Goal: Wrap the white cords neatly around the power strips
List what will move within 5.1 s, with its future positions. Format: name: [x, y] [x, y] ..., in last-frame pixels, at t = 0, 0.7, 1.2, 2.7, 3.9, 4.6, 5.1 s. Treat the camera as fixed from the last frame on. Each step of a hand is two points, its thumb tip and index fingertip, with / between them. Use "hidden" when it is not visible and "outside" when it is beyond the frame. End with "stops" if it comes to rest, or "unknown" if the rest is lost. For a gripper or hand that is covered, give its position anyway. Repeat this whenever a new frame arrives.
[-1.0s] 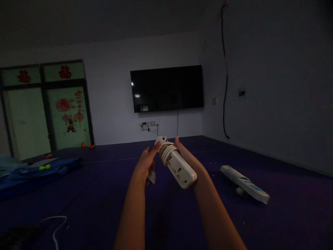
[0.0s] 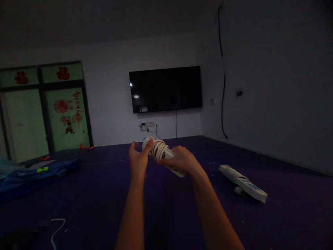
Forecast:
white power strip with cord and plug: [164, 156] [179, 142] [179, 140] [174, 145] [176, 142] [173, 147] [170, 146]
right hand: [160, 163]/[169, 163] [176, 147]/[181, 150] [174, 143]/[177, 148] [174, 154]/[180, 154] [172, 142]/[176, 149] [171, 154]/[180, 156] [171, 156]/[178, 157]

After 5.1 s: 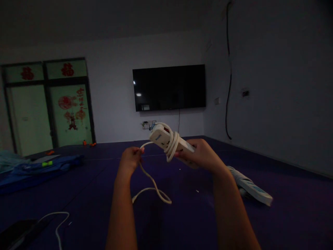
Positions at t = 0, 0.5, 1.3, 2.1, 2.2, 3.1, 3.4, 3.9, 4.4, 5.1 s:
white power strip with cord and plug: [174, 144] [186, 148] [181, 149] [186, 142] [184, 141] [184, 154] [190, 157] [190, 168] [184, 170] [191, 187]
left hand: [145, 148]/[144, 157] [143, 141]/[142, 149] [134, 148]/[133, 157] [171, 146]/[168, 146] [182, 156]/[177, 151] [141, 143]/[140, 154] [130, 144]/[131, 151] [110, 142]/[111, 147] [100, 147]/[103, 150] [113, 141]/[113, 143]
right hand: [175, 154]/[182, 156] [182, 152]/[191, 154] [182, 157]/[186, 159] [183, 145]/[190, 151] [181, 145]/[188, 150] [181, 160]/[189, 162] [187, 160]/[194, 160] [187, 172]/[192, 173] [179, 170]/[186, 174] [190, 189]/[193, 188]

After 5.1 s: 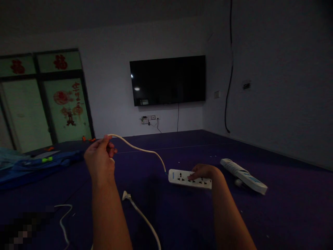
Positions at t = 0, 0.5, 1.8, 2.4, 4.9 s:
white power strip with cord and plug: [190, 179] [189, 186] [192, 186] [191, 186] [205, 179]
left hand: [111, 136]/[111, 137] [122, 138]/[122, 143] [123, 141]/[118, 137] [121, 142]/[120, 133] [188, 159]/[183, 142]
right hand: [189, 181]/[192, 180] [190, 187]/[191, 184] [154, 202]/[146, 204] [150, 171]/[149, 170] unknown

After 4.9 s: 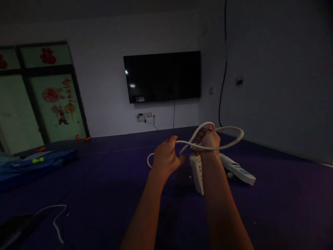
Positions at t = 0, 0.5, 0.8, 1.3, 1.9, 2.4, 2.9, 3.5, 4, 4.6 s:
white power strip with cord and plug: [198, 174] [207, 179] [207, 178] [197, 174] [206, 175] [201, 177] [216, 170] [223, 171] [222, 172] [234, 165]
left hand: [182, 155]/[177, 139] [128, 139]/[130, 137] [115, 143]/[113, 143] [124, 147]/[121, 145] [144, 170]/[145, 170] [133, 148]/[135, 144] [136, 148]/[134, 146] [128, 144]/[123, 154] [129, 146]/[123, 153] [135, 151]/[130, 161]

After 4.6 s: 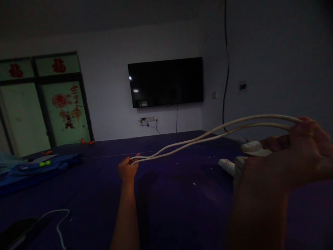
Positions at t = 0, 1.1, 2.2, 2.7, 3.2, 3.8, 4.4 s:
white power strip with cord and plug: [238, 172] [232, 179] [195, 201] [159, 209] [161, 200] [171, 197] [171, 197]
left hand: [139, 156]/[133, 166] [152, 153]/[147, 148] [87, 137]/[100, 148] [96, 152]/[98, 154] [129, 138]/[130, 143] [157, 143]/[144, 139] [157, 148]/[151, 144]
right hand: [295, 126]/[299, 122] [300, 111]/[277, 115] [170, 133]/[171, 142] [144, 143]/[142, 151] [162, 134]/[156, 139] [167, 133]/[162, 136] [167, 133]/[165, 138]

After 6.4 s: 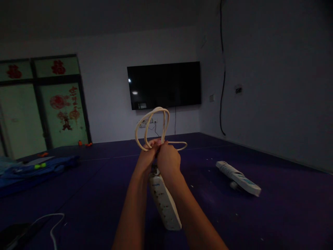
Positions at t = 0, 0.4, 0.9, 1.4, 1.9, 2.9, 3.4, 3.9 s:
white power strip with cord and plug: [165, 203] [161, 204] [155, 197] [156, 206] [154, 206] [156, 208] [162, 209] [162, 206]
left hand: [162, 141]/[163, 140] [156, 145]/[155, 145] [136, 143]/[138, 142] [143, 140]/[146, 142] [152, 141]/[147, 141] [171, 159]/[167, 152] [182, 159]/[169, 142] [177, 155]/[160, 134]
right hand: [164, 147]/[164, 145] [156, 150]/[154, 154] [150, 144]/[152, 155] [161, 136]/[159, 136] [160, 137]/[154, 134] [162, 139]/[175, 127] [172, 133]/[174, 134] [171, 132]/[173, 135]

